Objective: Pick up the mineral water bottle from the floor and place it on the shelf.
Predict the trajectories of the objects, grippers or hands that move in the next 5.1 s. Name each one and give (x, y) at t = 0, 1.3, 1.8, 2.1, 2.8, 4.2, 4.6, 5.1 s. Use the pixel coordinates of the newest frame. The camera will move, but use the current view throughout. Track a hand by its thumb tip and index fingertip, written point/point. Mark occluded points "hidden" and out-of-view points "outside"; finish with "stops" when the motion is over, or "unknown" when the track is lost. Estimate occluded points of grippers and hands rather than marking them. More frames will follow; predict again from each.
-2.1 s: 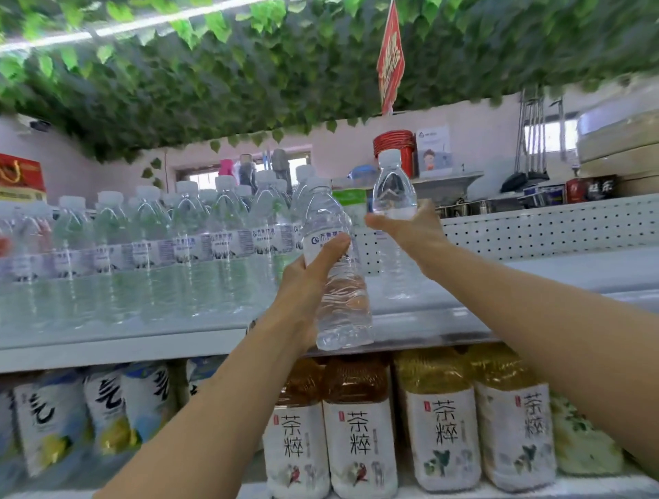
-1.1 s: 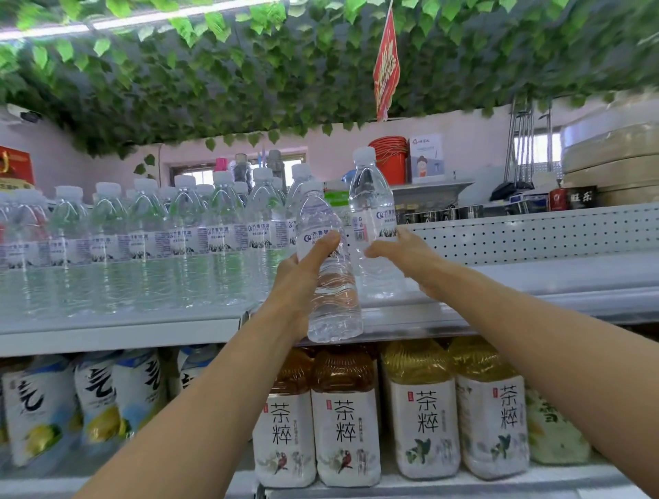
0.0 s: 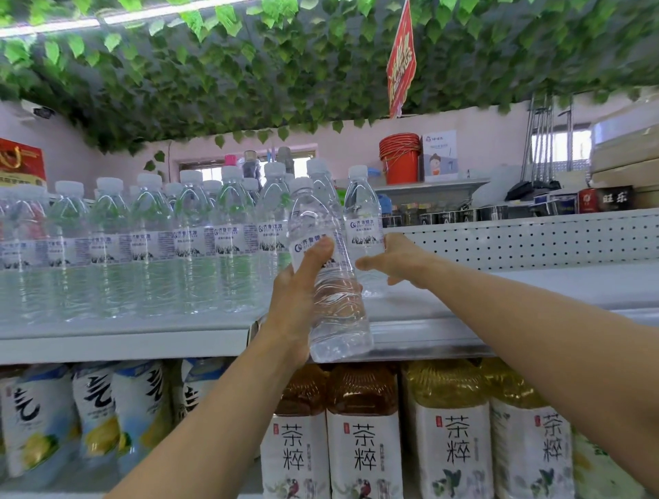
clear white-capped water bottle: (326, 273) (383, 215) (373, 232) (365, 232) (364, 223) stops
left hand: (338, 237)/(331, 250) (306, 184)/(293, 167) (334, 211)/(328, 166) (335, 211)/(326, 165) (428, 289)/(408, 242) unknown
right hand: (351, 266)/(368, 257) (355, 161)/(372, 158) (362, 258)/(380, 239) (354, 262)/(378, 242) (505, 308)/(501, 261) unknown

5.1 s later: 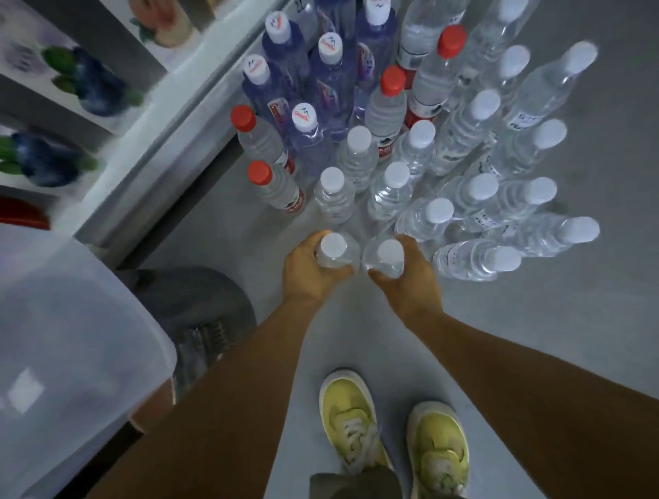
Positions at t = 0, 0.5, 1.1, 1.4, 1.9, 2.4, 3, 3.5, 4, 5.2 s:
clear white-capped water bottle: (337, 252) outside hidden hidden hidden hidden hidden hidden hidden hidden
left hand: (360, 268)/(336, 241) (389, 368)/(366, 309) unknown
right hand: (369, 268)/(393, 236) (469, 351)/(465, 248) unknown

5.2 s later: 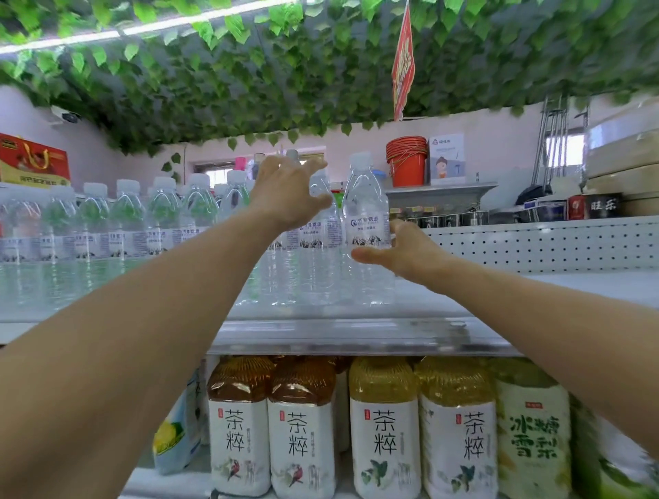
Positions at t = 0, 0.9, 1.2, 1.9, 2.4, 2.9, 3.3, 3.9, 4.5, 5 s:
clear white-capped water bottle: (368, 230) (359, 232) (357, 218) stops
left hand: (332, 196)/(321, 159) (332, 212)/(322, 166) (340, 227)/(327, 171) outside/(510, 460) outside unknown
right hand: (349, 253)/(362, 243) (350, 269)/(378, 253) (363, 267)/(383, 235) outside/(655, 481) unknown

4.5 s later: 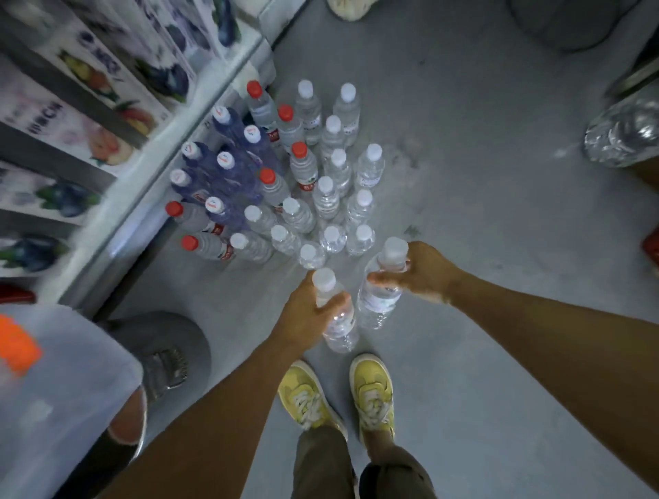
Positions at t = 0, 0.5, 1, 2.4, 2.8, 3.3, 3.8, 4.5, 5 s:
clear white-capped water bottle: (336, 312) (7, 309) hidden hidden hidden hidden hidden hidden hidden

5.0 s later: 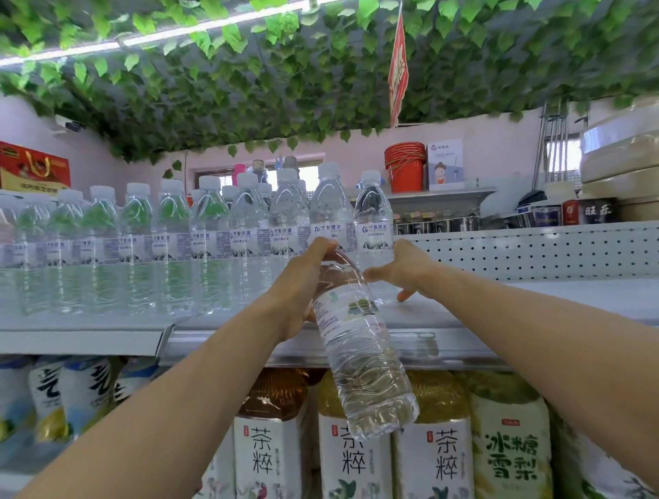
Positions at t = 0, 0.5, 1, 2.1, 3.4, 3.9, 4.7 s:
clear white-capped water bottle: (360, 345) (356, 326) (363, 247) (385, 209) (377, 237) (378, 231) (378, 231)
left hand: (336, 242)/(348, 264) (350, 229)/(359, 259) (346, 153)/(354, 179) (350, 125)/(350, 133) (348, 218)/(338, 156) (394, 298)/(382, 239) unknown
right hand: (359, 276)/(380, 254) (390, 244)/(387, 268) (330, 292)/(383, 244) (361, 262)/(384, 224) (362, 276)/(387, 251) (458, 302)/(465, 248) unknown

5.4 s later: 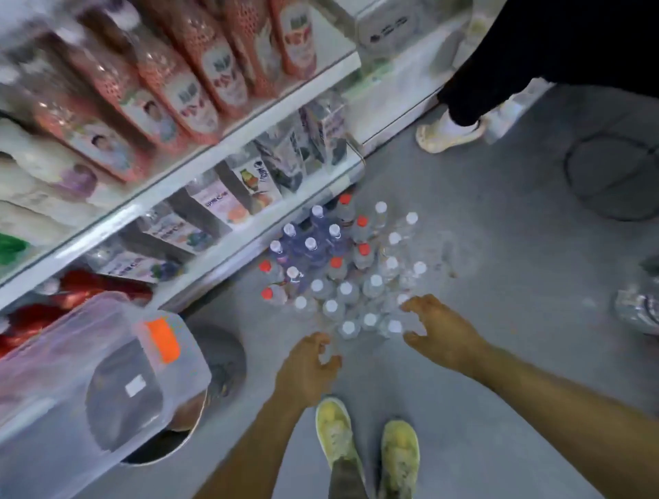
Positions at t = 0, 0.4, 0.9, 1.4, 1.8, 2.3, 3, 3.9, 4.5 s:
clear white-capped water bottle: (389, 326) (389, 326) (390, 330) (385, 358) (353, 366) outside hidden hidden hidden
clear white-capped water bottle: (349, 329) (349, 329) (350, 328) (348, 369) (324, 386) outside hidden hidden hidden
left hand: (340, 358)/(329, 341) (355, 347)/(337, 320) (357, 331)/(348, 319) (347, 366)/(342, 356) (318, 367)/(310, 355) unknown
right hand: (405, 335)/(401, 307) (393, 344)/(406, 318) (390, 334)/(393, 318) (387, 359)/(388, 341) (353, 356)/(354, 342) unknown

